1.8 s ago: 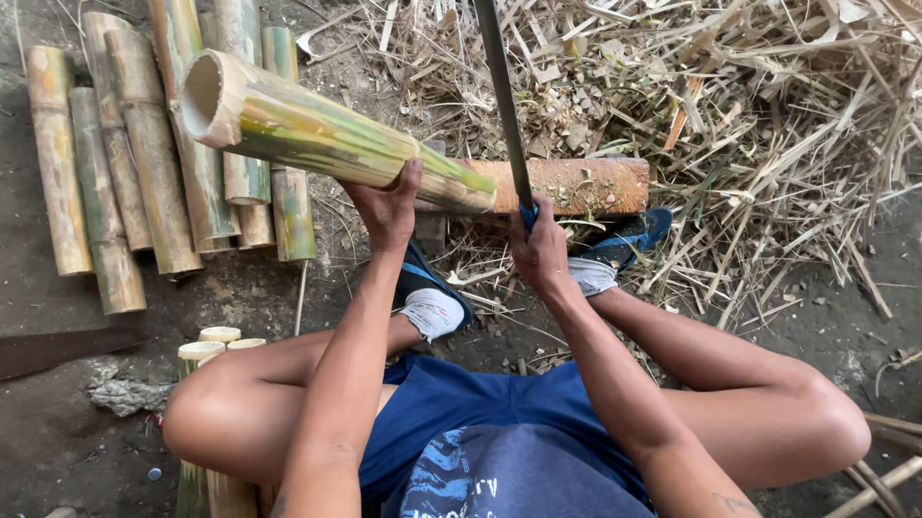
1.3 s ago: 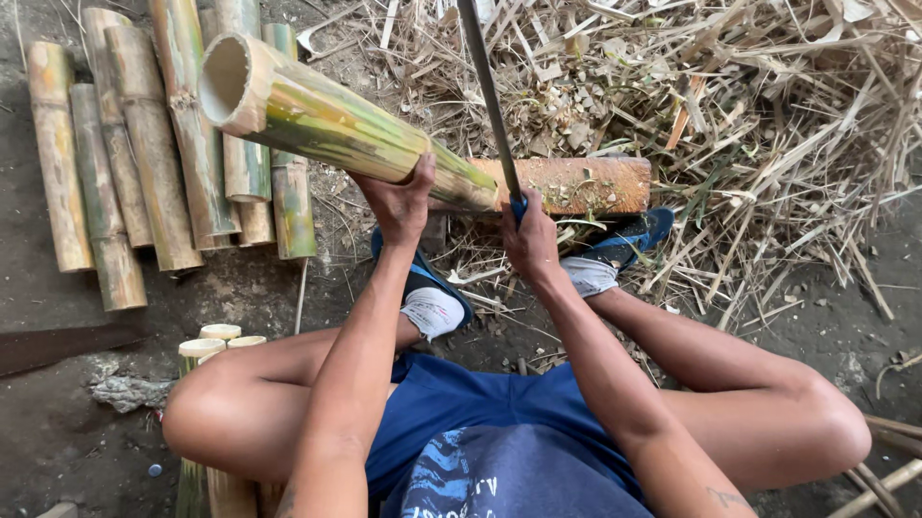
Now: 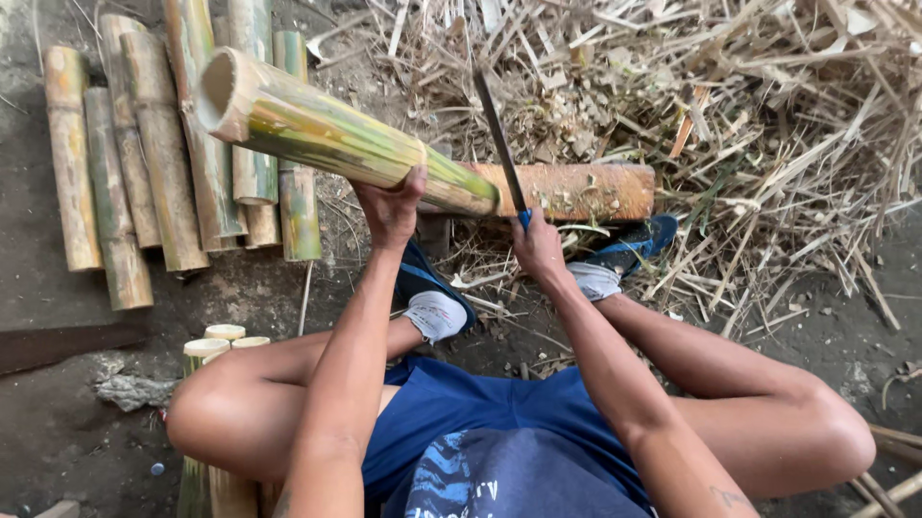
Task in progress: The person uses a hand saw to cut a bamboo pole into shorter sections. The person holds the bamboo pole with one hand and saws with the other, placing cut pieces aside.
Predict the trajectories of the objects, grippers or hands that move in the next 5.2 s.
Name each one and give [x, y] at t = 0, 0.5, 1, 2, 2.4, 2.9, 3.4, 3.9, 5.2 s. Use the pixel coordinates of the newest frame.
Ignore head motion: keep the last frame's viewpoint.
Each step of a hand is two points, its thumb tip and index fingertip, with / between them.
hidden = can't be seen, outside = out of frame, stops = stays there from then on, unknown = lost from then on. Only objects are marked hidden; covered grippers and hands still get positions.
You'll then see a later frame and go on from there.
machete with blue handle: [501, 144] [499, 168] [507, 123] [501, 123] [500, 136] [499, 148] [497, 156] [494, 160] [313, 198]
green-streaked shaved bamboo section: [346, 138] [339, 141] [346, 140] [339, 139] [341, 143] [339, 143] [336, 145] [342, 149] [112, 394]
left hand: [422, 175]/[361, 140] [419, 181]/[345, 148] [430, 175]/[351, 150] [420, 179]/[357, 146] [416, 180]/[349, 149] [420, 175]/[330, 153] [416, 173]/[327, 155] [414, 181]/[360, 148] [188, 376]/[108, 324]
right hand: [514, 216]/[528, 213] [510, 234]/[523, 230] [512, 216]/[524, 209] [512, 219]/[527, 214] [516, 226]/[527, 220] [516, 231]/[527, 224] [509, 226]/[523, 225] [509, 226]/[524, 220] [388, 249]/[403, 236]

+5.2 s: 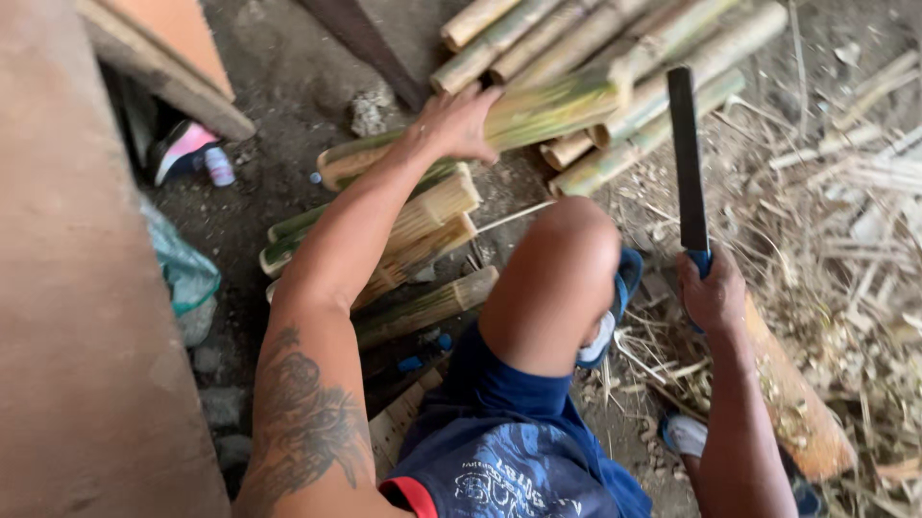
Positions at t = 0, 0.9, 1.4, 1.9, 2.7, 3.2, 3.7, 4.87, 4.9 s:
machete with blue handle: [689, 173] [524, 148] [649, 156] [728, 202] [901, 329] [859, 383] outside [874, 272] [854, 286]
green-streaked shaved bamboo section: [475, 127] [353, 165] [394, 178] stops
green and tan bamboo section: [648, 134] [648, 134] [648, 134] [648, 134] [843, 142] outside [900, 259] [888, 240] [888, 239]
left hand: [486, 167]/[495, 90] [389, 172]/[365, 155] [573, 161]/[566, 141] [597, 213]/[580, 178] [809, 214]/[804, 188] outside outside outside/[913, 167] outside/[915, 166]
right hand: [681, 254]/[697, 259] [569, 193]/[580, 177] [667, 231]/[679, 233] [717, 276]/[722, 283] [801, 393]/[798, 399] [763, 425]/[774, 427] [861, 419]/[907, 423] [794, 352]/[825, 354] [783, 349]/[816, 351]

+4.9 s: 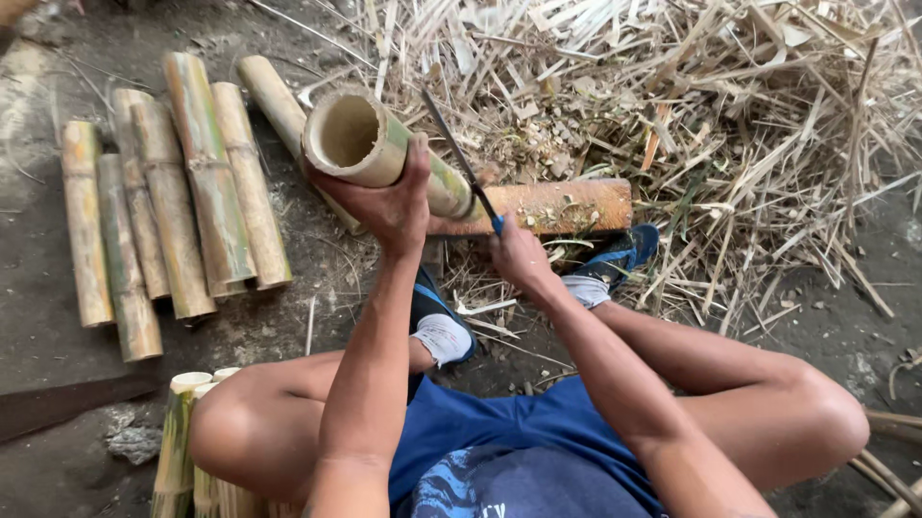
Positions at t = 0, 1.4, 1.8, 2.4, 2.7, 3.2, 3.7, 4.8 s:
machete with blue handle: [462, 161] [507, 203] [469, 120] [506, 209] [511, 229] [476, 194] [482, 215] [482, 225]
green and tan bamboo section: [396, 155] [394, 184] [396, 180] [385, 179] [398, 177] [393, 178] [393, 205] [374, 206]
left hand: [422, 149]/[315, 137] [386, 172]/[292, 152] [412, 181]/[332, 141] [375, 186]/[291, 147] [384, 193]/[289, 135] [381, 197]/[303, 153] [387, 210]/[305, 177] [346, 196]/[263, 179]
right hand: [489, 232]/[504, 210] [520, 252]/[530, 244] [490, 232]/[504, 211] [526, 276]/[537, 262] [515, 270]/[525, 271] [486, 240]/[486, 258] [500, 249]/[493, 264] [488, 259]/[490, 270]

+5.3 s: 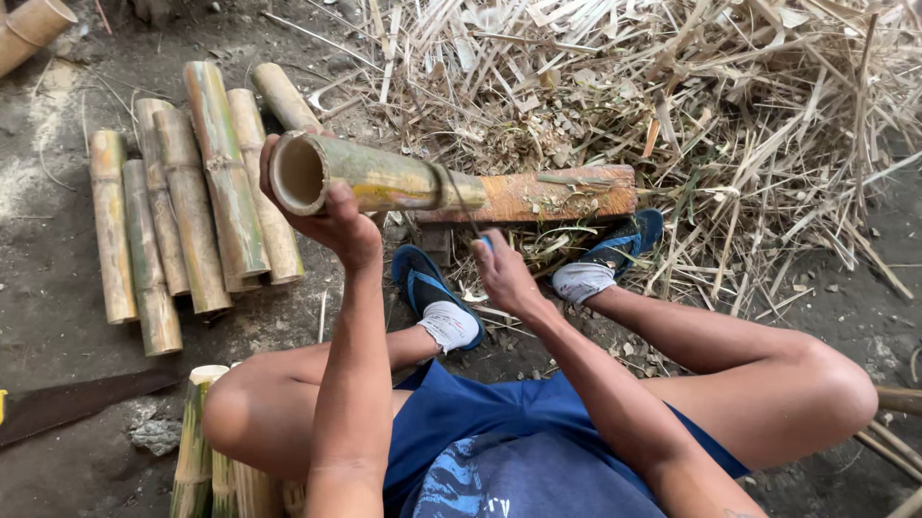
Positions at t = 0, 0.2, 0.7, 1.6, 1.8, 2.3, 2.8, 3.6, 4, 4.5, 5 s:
machete with blue handle: [458, 194] [416, 193] [406, 179] [496, 208] [498, 210] [471, 171] [492, 189] [495, 204] [397, 172] [437, 189] [491, 203]
green and tan bamboo section: [377, 180] [380, 184] [381, 184] [374, 185] [374, 182] [382, 202] [388, 196] [362, 174] [381, 194] [376, 183] [354, 183]
left hand: [335, 188]/[269, 145] [345, 194]/[268, 156] [342, 208]/[286, 138] [309, 212]/[244, 161] [325, 192]/[252, 159] [326, 221]/[300, 154] [328, 212]/[293, 159] [293, 170]/[224, 169] [349, 219]/[284, 153] [332, 190]/[270, 157] [291, 189]/[236, 151]
right hand: [479, 244]/[480, 253] [461, 249]/[465, 257] [468, 260]/[473, 264] [512, 261]/[513, 283] [511, 260]/[513, 284] [491, 233]/[488, 260] [498, 237]/[500, 252] [509, 258]/[513, 281] [463, 271]/[470, 271] [467, 250]/[470, 255] [509, 247]/[512, 273]

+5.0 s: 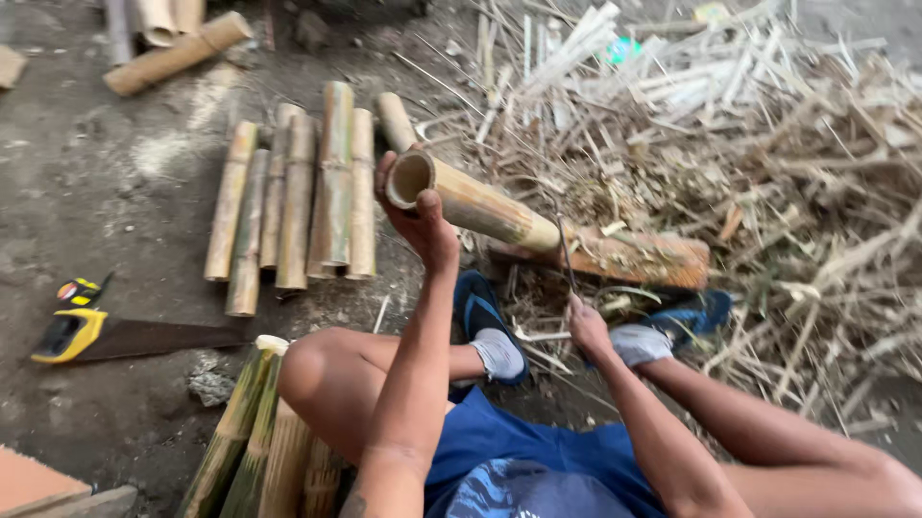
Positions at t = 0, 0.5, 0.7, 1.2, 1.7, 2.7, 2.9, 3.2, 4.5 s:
machete with blue handle: [565, 252] [531, 175] [545, 194] [560, 252] [538, 214] [487, 196] [553, 234] [498, 198] [500, 204]
left hand: [426, 196]/[383, 159] [487, 189]/[435, 143] [477, 185]/[439, 144] [455, 190]/[414, 153] [443, 179]/[394, 158] [455, 196]/[403, 155] [438, 198]/[404, 165] [449, 204]/[419, 155] [426, 201]/[437, 155]
right hand: [574, 297]/[570, 323] [558, 276]/[547, 287] [551, 260]/[541, 286] [566, 283]/[560, 313] [533, 269]/[535, 288] [532, 291]/[534, 305] [560, 277]/[561, 307] [543, 299]/[545, 315] [538, 296]/[543, 302]

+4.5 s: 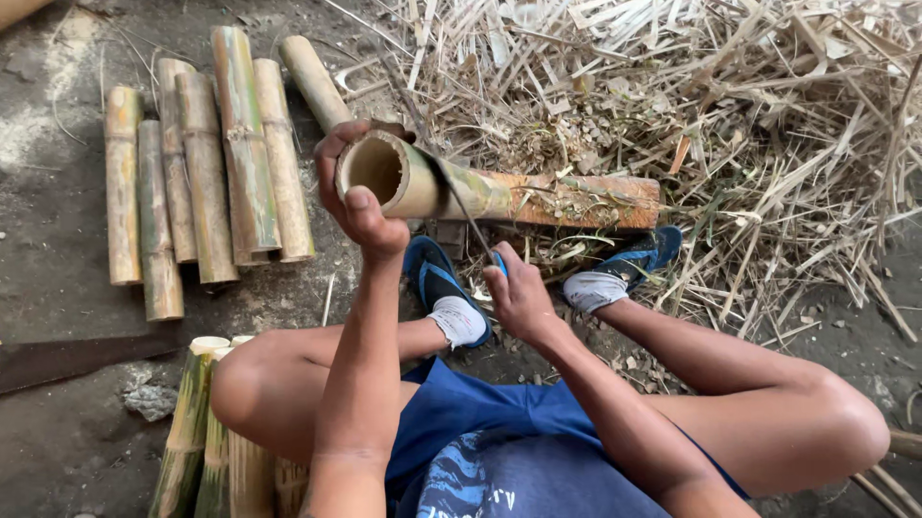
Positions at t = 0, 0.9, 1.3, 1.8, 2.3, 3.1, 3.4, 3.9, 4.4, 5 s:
machete with blue handle: [444, 170] [511, 211] [535, 222] [552, 204] [512, 180] [513, 147] [505, 179] [492, 186] [510, 135] [506, 139]
green and tan bamboo section: [424, 183] [406, 175] [392, 176] [386, 127] [376, 126] [358, 139] [361, 136] [369, 127] [357, 130] [376, 141]
left hand: [349, 188]/[358, 126] [302, 175]/[318, 116] [426, 181]/[348, 181] [446, 158]/[386, 135] [455, 164]/[387, 148] [435, 172]/[388, 150] [438, 174]/[381, 149] [449, 178]/[403, 150] [446, 176]/[387, 155] [453, 181]/[399, 156]
right hand: [493, 266]/[500, 270] [517, 260]/[516, 267] [533, 278]/[541, 283] [557, 272]/[569, 271] [527, 255]/[538, 246] [525, 237]/[538, 224] [523, 247]/[534, 240] [518, 250]/[530, 244] [526, 226]/[538, 214] [520, 232]/[531, 222]

